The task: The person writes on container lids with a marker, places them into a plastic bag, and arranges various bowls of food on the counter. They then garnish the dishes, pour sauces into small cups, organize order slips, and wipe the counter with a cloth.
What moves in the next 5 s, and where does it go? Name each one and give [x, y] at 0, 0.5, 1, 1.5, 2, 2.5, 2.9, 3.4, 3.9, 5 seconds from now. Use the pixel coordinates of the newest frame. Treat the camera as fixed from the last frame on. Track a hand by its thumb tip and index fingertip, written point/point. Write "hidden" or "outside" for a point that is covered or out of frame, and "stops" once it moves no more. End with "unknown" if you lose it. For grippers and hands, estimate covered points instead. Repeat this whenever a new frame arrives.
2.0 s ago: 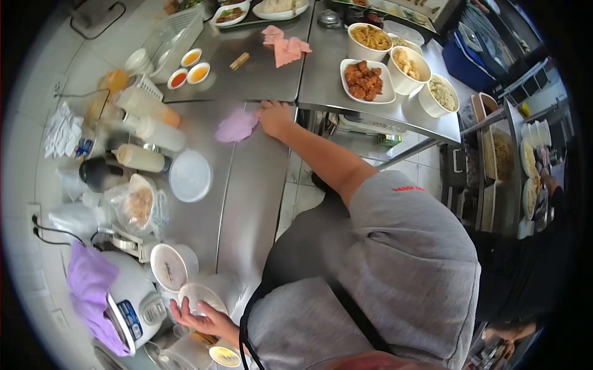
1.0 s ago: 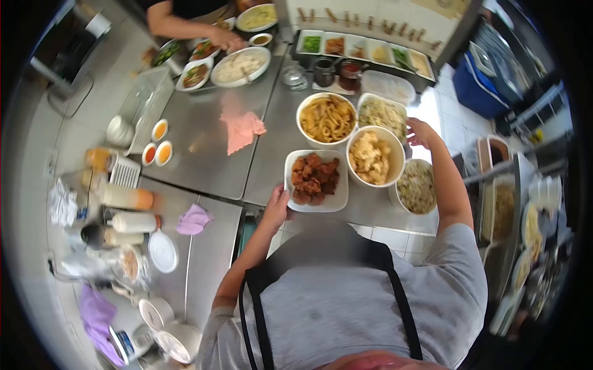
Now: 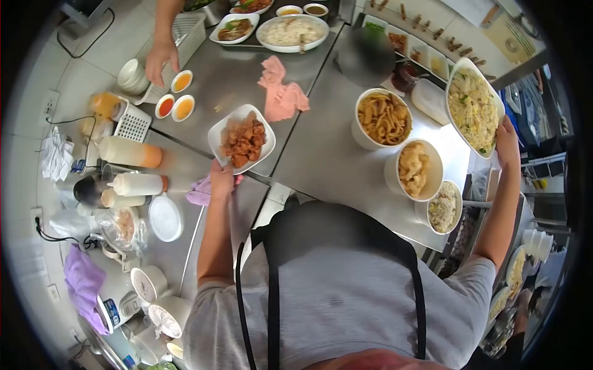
square white dish of fried chicken: [242, 140] [165, 154] [170, 127] [220, 75] [209, 77] [207, 107] [262, 142] [271, 144] [275, 155] [268, 152]
square white dish of fried rice: [474, 107] [249, 148] [240, 148] [240, 148] [249, 125] [246, 74] stops
pink cloth: [282, 92] [282, 92] [282, 92] [313, 96] [321, 95] [322, 92] [307, 99] [311, 96] [311, 96] [306, 106]
wooden clothespins: [226, 103] [226, 103] [226, 102] [273, 90] [320, 82] stops
left hand: [230, 166]/[230, 157] [169, 184]/[165, 174] [166, 158]/[166, 147] [210, 92]/[211, 93] [201, 98]/[201, 94] [187, 125]/[191, 113] [233, 146]/[238, 132] [244, 152]/[247, 140] [254, 133]/[253, 134] [242, 142]/[247, 137]
right hand: [493, 120]/[486, 111] [268, 133]/[265, 125] [233, 99]/[227, 96] [295, 86]/[297, 79] [268, 100]/[272, 98] [301, 107]/[304, 102] [278, 105]/[286, 107] [289, 121]/[295, 119] [283, 122]/[286, 119] [299, 119]/[294, 105]

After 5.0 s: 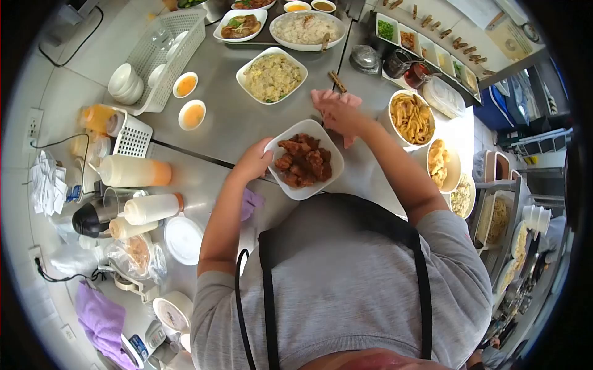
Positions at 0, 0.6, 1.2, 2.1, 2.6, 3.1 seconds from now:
square white dish of fried chicken: [304, 159] [284, 150] [264, 132] [283, 100] [289, 88] [291, 88]
pink cloth: [337, 108] [334, 138] [307, 105] [338, 119] [340, 109] hidden
left hand: [272, 150]/[276, 143] [247, 159]/[250, 148] [233, 144]/[236, 135] [237, 102]/[250, 108] [242, 92]/[257, 98] [167, 40]/[171, 48]
right hand: [330, 122]/[324, 108] [308, 103]/[305, 110] [294, 83]/[298, 81] [306, 130]/[306, 112] [311, 119]/[314, 94] [333, 121]/[333, 110]

